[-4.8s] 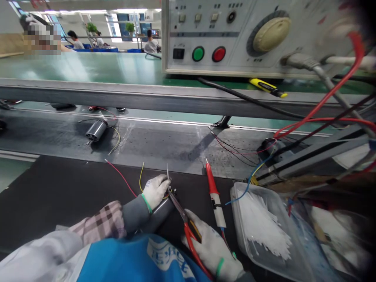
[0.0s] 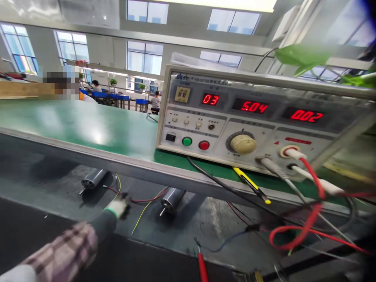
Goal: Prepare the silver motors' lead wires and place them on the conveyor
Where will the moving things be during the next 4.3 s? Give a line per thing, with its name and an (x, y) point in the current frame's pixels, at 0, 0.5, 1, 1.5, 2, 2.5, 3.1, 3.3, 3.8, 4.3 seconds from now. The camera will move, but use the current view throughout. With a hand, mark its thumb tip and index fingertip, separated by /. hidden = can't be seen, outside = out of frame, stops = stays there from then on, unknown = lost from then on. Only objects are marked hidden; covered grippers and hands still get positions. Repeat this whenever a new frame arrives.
silver motor with lead wires: (173, 199) (170, 216) outside outside outside outside outside outside outside outside
left hand: (132, 192)/(129, 194) (166, 233)/(165, 216) outside outside outside outside outside outside outside/(128, 278) outside/(129, 265)

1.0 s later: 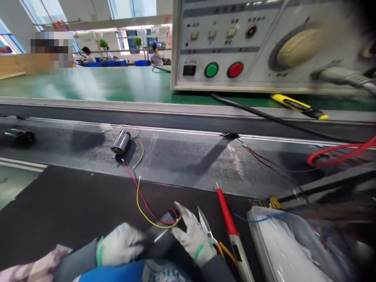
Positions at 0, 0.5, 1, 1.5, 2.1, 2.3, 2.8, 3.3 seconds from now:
silver motor with lead wires: (161, 233) (166, 233) (168, 234) (171, 237) (174, 232) (171, 234) (166, 242) (172, 212)
left hand: (148, 245)/(148, 251) (167, 221)/(165, 223) (166, 225)/(165, 220) (168, 224)/(169, 221) (178, 220)/(172, 231) (170, 212)/(164, 223) (160, 234)/(166, 205) (163, 233)/(164, 199)
right hand: (171, 227)/(175, 202) (172, 225)/(170, 212) (175, 227)/(172, 211) (175, 228)/(173, 212) (176, 231)/(177, 225) (176, 229)/(176, 226) (191, 234)/(190, 222) (183, 216)/(179, 214)

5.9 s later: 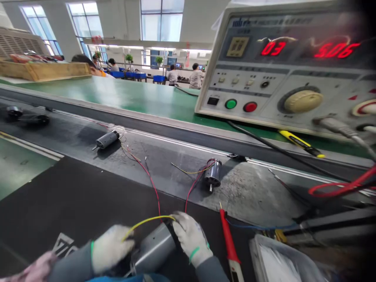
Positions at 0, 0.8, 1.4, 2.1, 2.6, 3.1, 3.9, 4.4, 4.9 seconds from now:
silver motor with lead wires: (154, 248) (164, 245) (154, 246) (156, 246) (159, 254) (150, 249) (167, 239) (167, 236) (170, 240)
scissors with red and yellow handles: (211, 257) (211, 257) (211, 257) (204, 267) (209, 262) stops
white cable tie: hidden hidden hidden hidden hidden (181, 269) (183, 224) (179, 226) hidden
left hand: (134, 226)/(136, 227) (166, 264)/(163, 230) (159, 219)/(153, 222) (167, 227)/(160, 226) (168, 230)/(163, 228) (168, 222)/(164, 222) (172, 220)/(178, 220) (172, 216)/(174, 217) (177, 221)/(178, 221)
right hand: (175, 217)/(171, 212) (172, 212)/(172, 203) (176, 240)/(178, 221) (209, 251)/(203, 242) outside (198, 277)/(194, 268) (180, 224)/(177, 221) stops

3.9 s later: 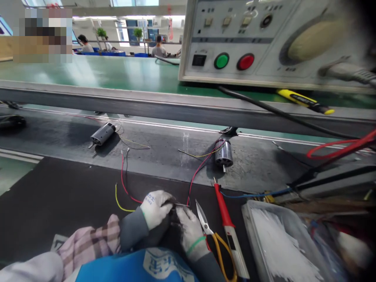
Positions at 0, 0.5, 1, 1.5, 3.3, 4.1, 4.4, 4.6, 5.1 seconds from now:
silver motor with lead wires: (164, 223) (166, 218) (169, 221) (171, 222) hidden (157, 246) (157, 243) (157, 243) (157, 250)
scissors with red and yellow handles: (209, 230) (209, 230) (209, 230) (209, 230) (209, 230) (206, 233) (192, 235) (188, 242) (196, 243)
white cable tie: (180, 205) (177, 207) hidden hidden hidden (171, 193) (164, 188) (166, 188) (177, 204)
left hand: (169, 203)/(175, 201) (168, 199)/(171, 199) (174, 203)/(175, 202) (177, 205)/(177, 204) unknown
right hand: (177, 206)/(173, 203) (175, 209)/(173, 204) (174, 206)/(171, 203) (174, 206)/(171, 205) (182, 197)/(180, 200) (213, 257)/(218, 227) (191, 262)/(191, 225) (189, 268)/(188, 233) (208, 263)/(197, 230)

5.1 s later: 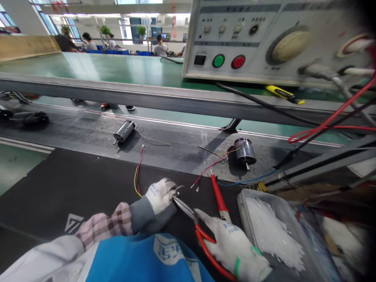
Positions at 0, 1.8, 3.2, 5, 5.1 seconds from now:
silver motor with lead wires: (164, 211) (186, 138) (186, 138) (181, 178) (170, 198)
scissors with red and yellow handles: (196, 219) (203, 212) stops
red test probe: (222, 207) (222, 207) (212, 185) (229, 208) (229, 208)
blue test lead with clip: (236, 183) (196, 220) (195, 227) hidden hidden
left hand: (175, 188)/(178, 187) (164, 213)/(154, 214) (178, 191)/(176, 195) (169, 185)/(167, 184) (156, 205)/(155, 201)
right hand: (205, 234)/(197, 210) (179, 216)/(178, 218) (219, 196)/(216, 188) unknown

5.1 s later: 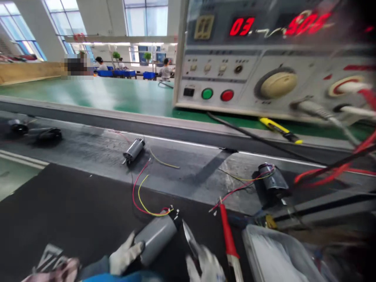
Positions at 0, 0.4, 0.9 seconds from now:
silver motor with lead wires: (156, 237) (143, 256) (146, 258)
left hand: (143, 242)/(143, 234) (149, 241)/(148, 241) (155, 238)/(153, 243)

